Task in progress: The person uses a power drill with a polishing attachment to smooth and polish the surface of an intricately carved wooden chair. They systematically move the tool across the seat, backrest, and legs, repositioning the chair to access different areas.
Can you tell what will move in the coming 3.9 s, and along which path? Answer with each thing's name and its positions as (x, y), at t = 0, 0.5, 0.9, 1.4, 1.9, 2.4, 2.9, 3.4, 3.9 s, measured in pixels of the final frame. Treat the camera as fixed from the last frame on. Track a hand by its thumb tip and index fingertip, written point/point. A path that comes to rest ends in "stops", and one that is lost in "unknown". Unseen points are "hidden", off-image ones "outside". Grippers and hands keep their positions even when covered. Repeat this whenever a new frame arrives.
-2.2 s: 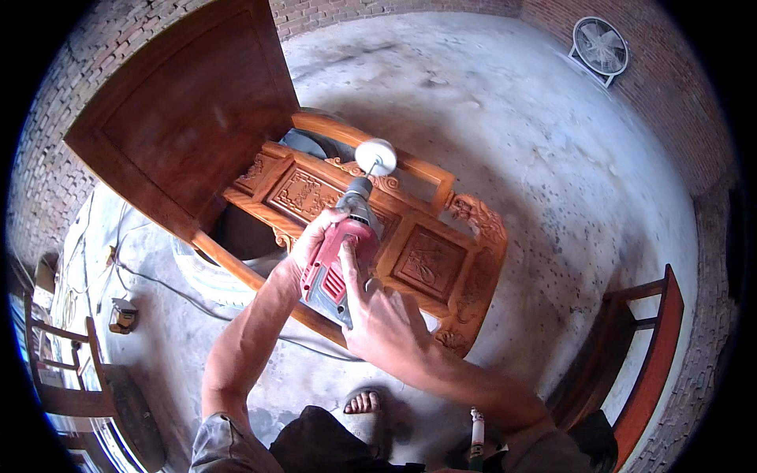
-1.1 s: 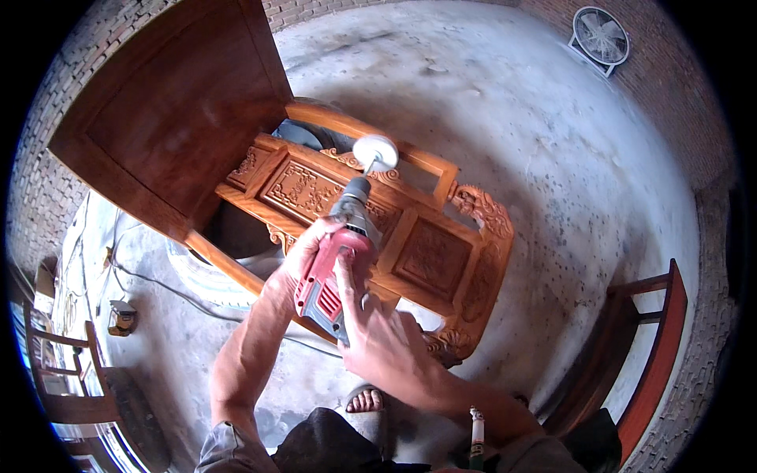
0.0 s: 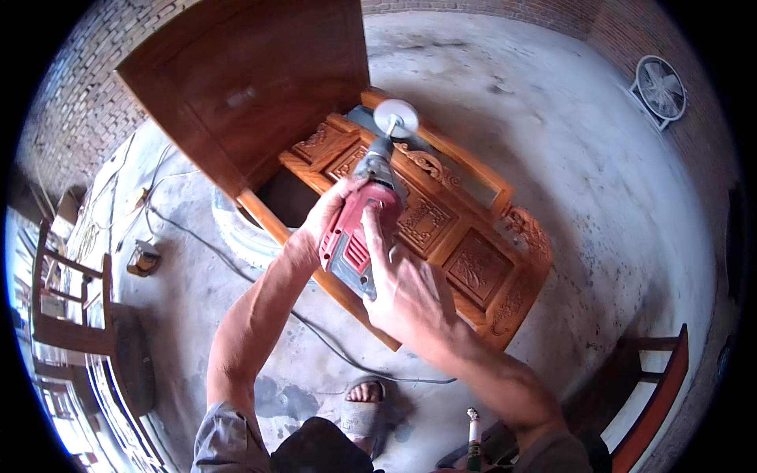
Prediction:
red power drill with polishing wheel: (371, 203) (315, 192) (301, 185) (294, 196) (282, 214) (275, 235) (325, 222) (326, 229) (370, 278)
left hand: (360, 176)/(391, 197) (299, 175)/(335, 186) (288, 169)/(320, 178) (282, 181)/(317, 192) (270, 201)/(305, 212) (260, 225)/(298, 239) (308, 207)/(344, 225) (311, 213)/(341, 230) (357, 261)/(389, 282)
right hand: (380, 282)/(380, 211) (329, 258)/(321, 195) (311, 247)/(305, 187) (311, 259)/(301, 199) (306, 288)/(285, 221) (295, 319)/(280, 253) (322, 308)/(327, 234) (318, 316)/(325, 243) (349, 358)/(369, 295)

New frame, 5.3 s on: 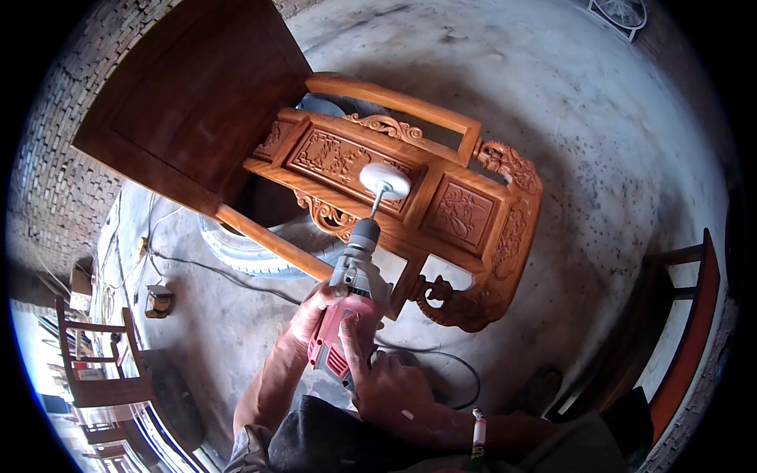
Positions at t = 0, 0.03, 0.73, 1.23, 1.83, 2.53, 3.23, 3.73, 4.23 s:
red power drill with polishing wheel: (352, 302) (352, 302) (290, 257) (303, 253) (291, 231) (427, 285) (463, 303) (456, 311) (488, 297)
left hand: (338, 290)/(364, 283) (338, 290)/(364, 283) (274, 247)/(312, 251) (285, 242)/(320, 246) (278, 220)/(313, 225) (417, 273)/(428, 263) (458, 292)/(461, 283) (455, 301)/(459, 295) (501, 277)/(498, 292)
right hand: (357, 375)/(351, 325) (355, 376)/(350, 326) (312, 340)/(290, 275) (313, 344)/(301, 277) (311, 316)/(296, 244) (427, 375)/(432, 311) (459, 398)/(469, 327) (465, 396)/(464, 340) (509, 392)/(515, 319)

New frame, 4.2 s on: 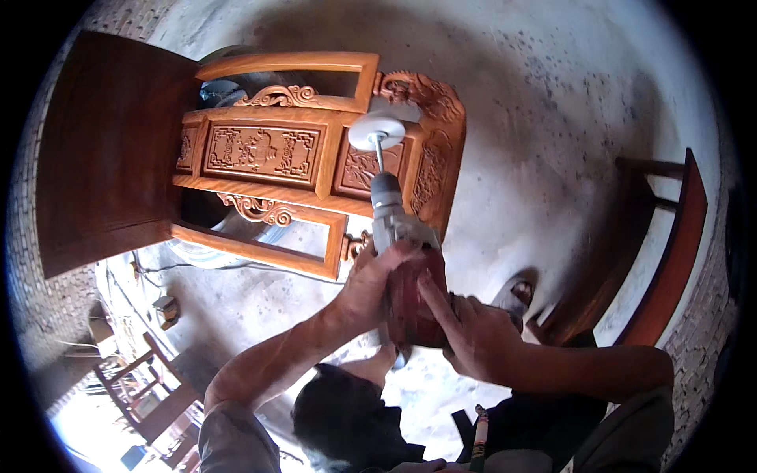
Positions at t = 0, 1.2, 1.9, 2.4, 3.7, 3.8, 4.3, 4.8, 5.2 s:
red power drill with polishing wheel: (407, 254) (387, 293) (367, 273) (366, 271) (375, 283) (378, 282) (363, 284) (361, 303) (395, 300)
left hand: (410, 240)/(424, 240) (394, 257)/(395, 259) (315, 350)/(338, 303) (305, 369)/(326, 331) (392, 275)/(389, 267) (394, 272)/(389, 263) (373, 273)/(373, 265) (369, 300)/(371, 286) (405, 286)/(401, 278)
right hand: (449, 336)/(432, 278) (408, 373)/(359, 335) (365, 351)/(324, 323) (353, 352)/(317, 331) (377, 335)/(351, 299) (374, 332)/(347, 297) (356, 333)/(330, 304) (353, 354)/(325, 329) (387, 348)/(354, 319)

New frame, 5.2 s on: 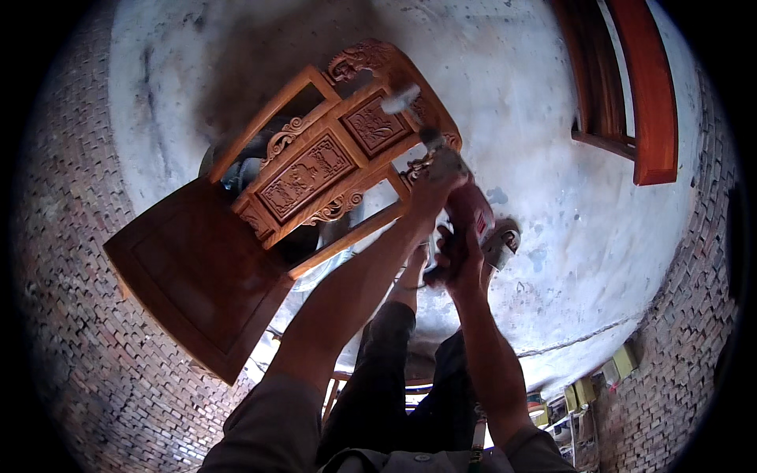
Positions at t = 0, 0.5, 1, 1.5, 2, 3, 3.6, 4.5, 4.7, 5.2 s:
red power drill with polishing wheel: (458, 189) (463, 190) (473, 206) (479, 225) (480, 235) (475, 251) (442, 240) (386, 270) (376, 272) (405, 266)
left hand: (456, 176)/(452, 173) (467, 175)/(460, 177) (479, 196)/(470, 196) (486, 215)/(474, 210) (484, 226)/(476, 224) (484, 243)/(467, 237) (443, 228)/(433, 227) (388, 260)/(374, 256) (378, 266)/(365, 263) (409, 261)/(390, 252)
right hand: (476, 221)/(444, 221) (478, 224)/(452, 222) (489, 244)/(464, 238) (497, 260)/(470, 265) (492, 271)/(467, 268) (489, 281)/(465, 281) (467, 266)/(441, 270) (408, 295)/(385, 300) (399, 299)/(377, 305) (427, 294)/(404, 294)

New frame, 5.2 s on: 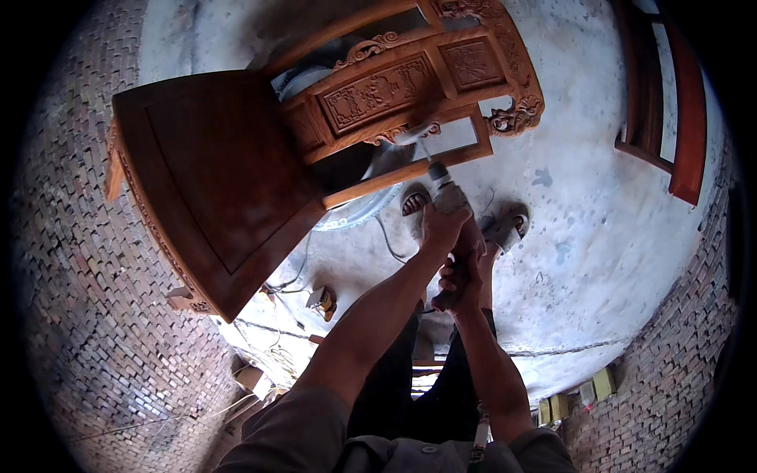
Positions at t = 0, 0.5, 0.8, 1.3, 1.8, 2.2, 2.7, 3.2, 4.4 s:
red power drill with polishing wheel: (459, 218) (464, 211) (452, 214) (363, 296) (228, 246) (213, 244) (132, 122) (288, 324) (330, 408)
left hand: (467, 212)/(442, 202) (469, 204)/(449, 197) (454, 205)/(442, 202) (324, 336)/(339, 275) (195, 258)/(232, 222) (173, 254)/(219, 213) (111, 132)/(160, 100) (235, 352)/(277, 301) (323, 416)/(335, 401)
right hand: (477, 252)/(453, 248) (484, 244)/(460, 241) (482, 248)/(458, 249) (468, 338)/(425, 328) (251, 254)/(295, 280) (209, 249)/(264, 270) (108, 108)/(147, 138) (329, 308)/(359, 346) (316, 409)/(338, 409)

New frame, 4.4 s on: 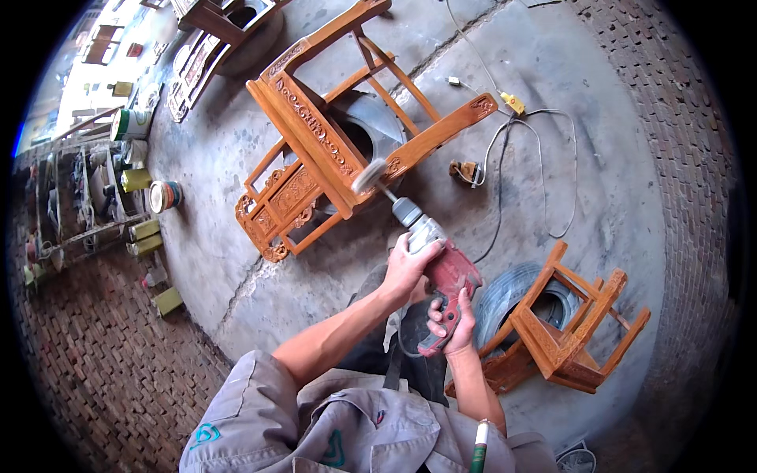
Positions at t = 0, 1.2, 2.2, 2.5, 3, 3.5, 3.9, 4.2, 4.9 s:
red power drill with polishing wheel: (439, 254) (478, 222) (513, 200) (432, 232) (417, 226) (423, 239) (403, 206) (425, 229) (392, 174)
left hand: (439, 242)/(427, 234) (477, 209)/(462, 201) (522, 187)/(501, 182) (431, 219)/(417, 215) (411, 213)/(403, 211) (416, 224)/(407, 220) (394, 194)/(388, 192) (415, 213)/(405, 213) (384, 160)/(381, 164)
right hand: (470, 289)/(440, 288) (510, 257)/(478, 258) (542, 240)/(515, 240) (474, 264)/(443, 269) (458, 261)/(428, 269) (465, 275)/(434, 276) (446, 245)/(414, 256) (467, 266)/(436, 270) (439, 204)/(408, 221)

